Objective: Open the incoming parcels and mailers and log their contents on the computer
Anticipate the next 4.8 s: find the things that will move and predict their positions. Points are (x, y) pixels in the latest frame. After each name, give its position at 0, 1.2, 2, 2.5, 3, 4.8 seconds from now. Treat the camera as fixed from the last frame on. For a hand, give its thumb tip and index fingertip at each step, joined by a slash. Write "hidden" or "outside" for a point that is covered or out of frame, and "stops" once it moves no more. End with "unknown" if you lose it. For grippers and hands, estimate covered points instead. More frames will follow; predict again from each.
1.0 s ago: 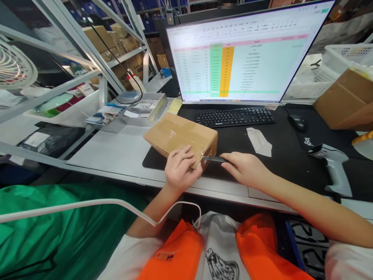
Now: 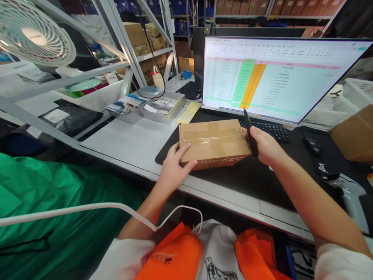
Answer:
brown cardboard shipping box: (213, 144) (202, 136) (209, 141) (208, 144) (209, 144) (190, 125)
black utility knife: (250, 132) (196, 143) (294, 146) hidden hidden hidden
left hand: (194, 156)/(188, 141) (198, 156)/(200, 152) (197, 153)/(198, 152) (219, 134)/(226, 115) (219, 128)/(232, 116) (145, 98)/(161, 94)
right hand: (251, 128)/(239, 137) (207, 150)/(199, 141) (291, 151)/(291, 149) (238, 134)/(236, 128) (234, 137)/(231, 129) (238, 148)/(230, 146)

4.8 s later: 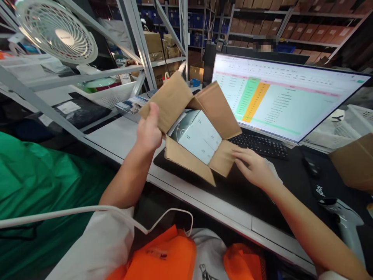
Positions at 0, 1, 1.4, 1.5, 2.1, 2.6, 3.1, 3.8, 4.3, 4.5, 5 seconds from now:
brown cardboard shipping box: (191, 132) (198, 138) (190, 133) (193, 134) (203, 139) (195, 141) (201, 143) (201, 145) (202, 142) (202, 141) (201, 139)
white printed sachet: hidden (210, 132) (251, 160) (245, 164) (249, 164) stops
white printed sachet: hidden (220, 142) (255, 175) (249, 178) (254, 177) stops
small bottle with white cap: hidden hidden hidden hidden hidden (319, 175) (301, 186) stops
light blue product box: (194, 143) (194, 143) (194, 143) (194, 143) (194, 143) (194, 143) (194, 143) (201, 148) (211, 156) (213, 160) (215, 177)
light blue product box: (206, 131) (206, 131) (206, 131) (206, 131) (206, 131) (206, 131) (206, 131) (220, 144) (232, 150) (233, 153) (231, 162)
left hand: (153, 104)/(168, 100) (202, 112)/(203, 111) (177, 99)/(178, 97) (182, 104)/(184, 104) (208, 127)/(209, 123) (183, 125)/(185, 116) (199, 128)/(204, 121) (205, 124)/(203, 123) (207, 118)/(202, 120) (209, 119)/(202, 121) (205, 120)/(199, 121)
right hand: (235, 160)/(228, 157) (223, 138)/(214, 134) (256, 163)/(254, 169) (250, 173)/(252, 172) (195, 140)/(192, 134) (307, 183)/(306, 179) (295, 181)/(305, 178) (212, 164)/(204, 154) (224, 190)/(220, 177) (229, 200)/(223, 184) (244, 194)/(246, 174)

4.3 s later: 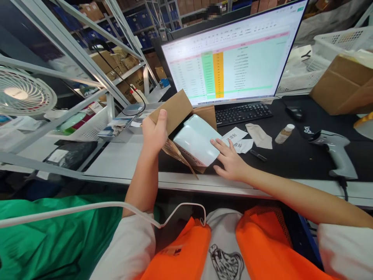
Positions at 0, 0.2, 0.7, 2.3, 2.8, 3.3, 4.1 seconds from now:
brown cardboard shipping box: (181, 134) (180, 133) (178, 131) (120, 147) (118, 145) (115, 143) (115, 143)
light blue product box: (195, 142) (199, 146) (205, 160) (204, 164) (200, 162) (198, 161) (205, 165)
light blue product box: (207, 129) (210, 131) (211, 140) (205, 142) (201, 141) (204, 145) (204, 145)
left hand: (163, 110)/(167, 114) (166, 111)/(168, 115) (164, 113)/(165, 116) (64, 189)/(66, 180) unknown
right hand: (216, 167)/(209, 157) (224, 173)/(214, 162) (232, 162)/(229, 144) (218, 169)/(208, 152) (214, 173)/(208, 150) (275, 166)/(271, 155) (281, 173)/(278, 169)

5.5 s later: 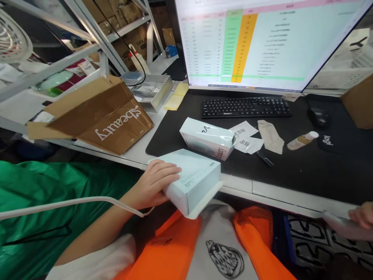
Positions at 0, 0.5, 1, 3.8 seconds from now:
light blue product box: (189, 179) (187, 180) (154, 160) (158, 189)
light blue product box: (207, 138) (207, 138) (207, 138) (141, 162)
left hand: (175, 187)/(182, 180) (173, 193)/(188, 195) (147, 181)/(153, 163) (129, 169)/(114, 159)

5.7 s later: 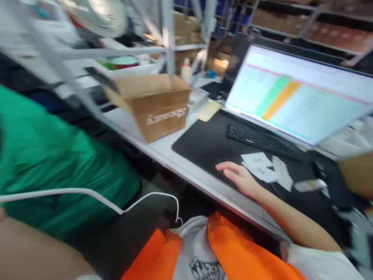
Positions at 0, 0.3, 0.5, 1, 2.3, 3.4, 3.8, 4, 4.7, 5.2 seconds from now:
white printed sachet: (256, 161) (256, 161) (262, 160) (257, 149) hidden (250, 158) stops
small bottle with white cap: (309, 185) (309, 185) (309, 185) (309, 185) (309, 185) (317, 183) (293, 167) (250, 142) (234, 145) (235, 148)
gray handheld barcode scanner: (357, 233) (357, 233) (357, 233) outside (344, 241) (368, 247) outside (367, 236) (371, 240) (371, 240)
right hand: (225, 171)/(219, 171) (275, 210)/(266, 205) (353, 240)/(348, 239) (368, 233)/(370, 242) (323, 240)/(318, 243) (347, 249)/(351, 267) (365, 250)/(370, 259) (362, 235)/(370, 244) (283, 152)/(284, 149) (281, 152)/(283, 149)

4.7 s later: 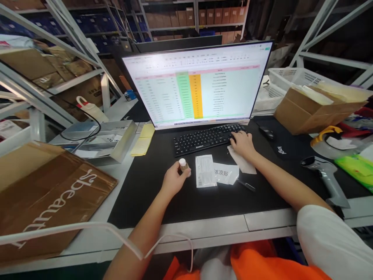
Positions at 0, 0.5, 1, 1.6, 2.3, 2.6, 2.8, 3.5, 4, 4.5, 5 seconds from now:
right hand: (232, 138)/(232, 133) (231, 139)/(231, 134) (229, 139)/(230, 135) (233, 137)/(234, 137) (214, 136)/(216, 130) (231, 140)/(232, 137) (232, 141)/(233, 138) (229, 143)/(229, 136) (228, 144)/(228, 139) (231, 141)/(232, 135) (218, 136)/(218, 131)

